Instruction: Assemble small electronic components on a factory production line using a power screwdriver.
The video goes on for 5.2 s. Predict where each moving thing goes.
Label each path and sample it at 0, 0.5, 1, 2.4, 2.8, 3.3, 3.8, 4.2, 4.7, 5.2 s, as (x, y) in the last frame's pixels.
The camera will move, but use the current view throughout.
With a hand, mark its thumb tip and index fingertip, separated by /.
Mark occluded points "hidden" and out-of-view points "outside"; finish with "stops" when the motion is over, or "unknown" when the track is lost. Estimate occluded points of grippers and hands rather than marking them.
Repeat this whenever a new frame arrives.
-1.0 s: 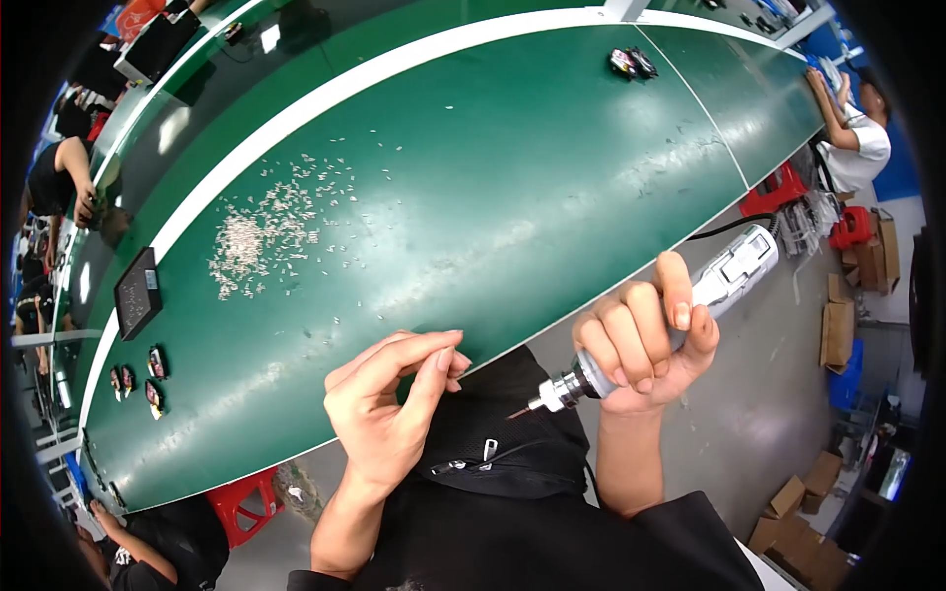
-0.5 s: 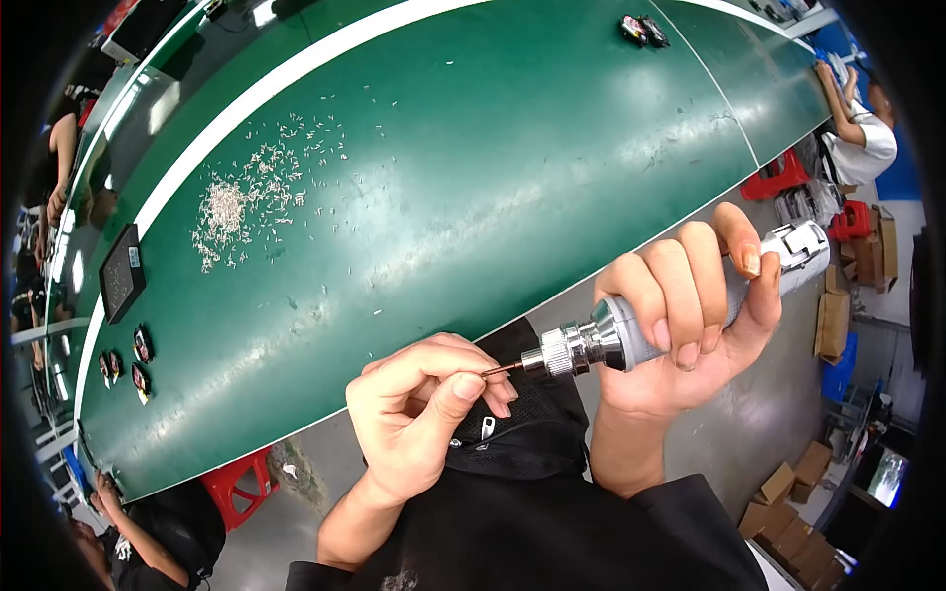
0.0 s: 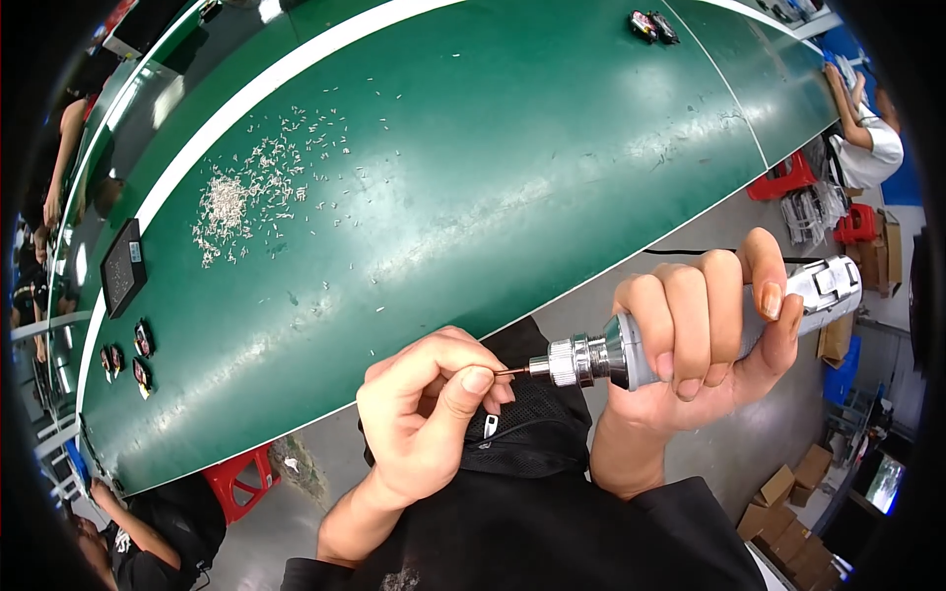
silver power screwdriver: (698, 331) (711, 289) (751, 297) (613, 298) (613, 296) (722, 261) (678, 203) (668, 200) (689, 178) (749, 240)
small black electronic module: (643, 27) (643, 27) (653, 20) (556, 257) (552, 253) (553, 261) (534, 258) (532, 256) (523, 271) (279, 334)
tiny silver screw: (498, 372) (540, 331) (627, 315) hidden hidden hidden hidden hidden hidden hidden
left hand: (488, 367)/(498, 372) (471, 305)/(491, 265) (647, 37)/(633, 4) (491, 299)/(520, 261) (488, 306)/(516, 265) (490, 306)/(510, 269) (486, 309)/(511, 271) (485, 306)/(509, 269) (496, 311)/(518, 275) (333, 340)/(326, 296)
right hand: (802, 301)/(773, 304) (773, 251)/(756, 262) (765, 281)/(750, 289) (582, 296)/(571, 308) (591, 288)/(579, 301) (770, 237)/(736, 247) (733, 158)/(680, 171) (726, 155)/(670, 170) (652, 198)/(634, 196) (787, 256)/(761, 250)

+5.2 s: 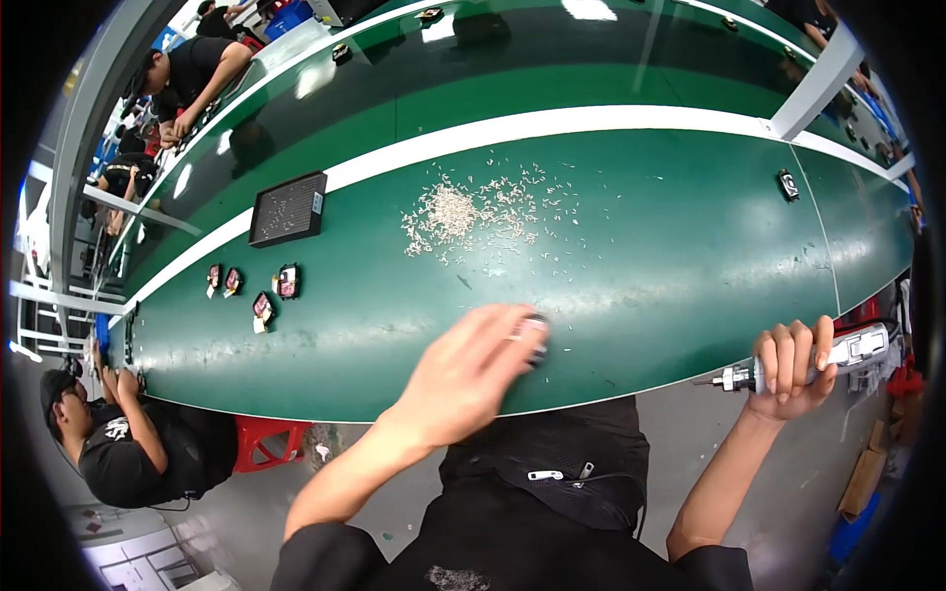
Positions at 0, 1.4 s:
silver power screwdriver: (810, 359) (775, 379)
small black electronic module: (534, 340) (373, 276)
left hand: (506, 362)/(526, 325) (594, 367)/(596, 361)

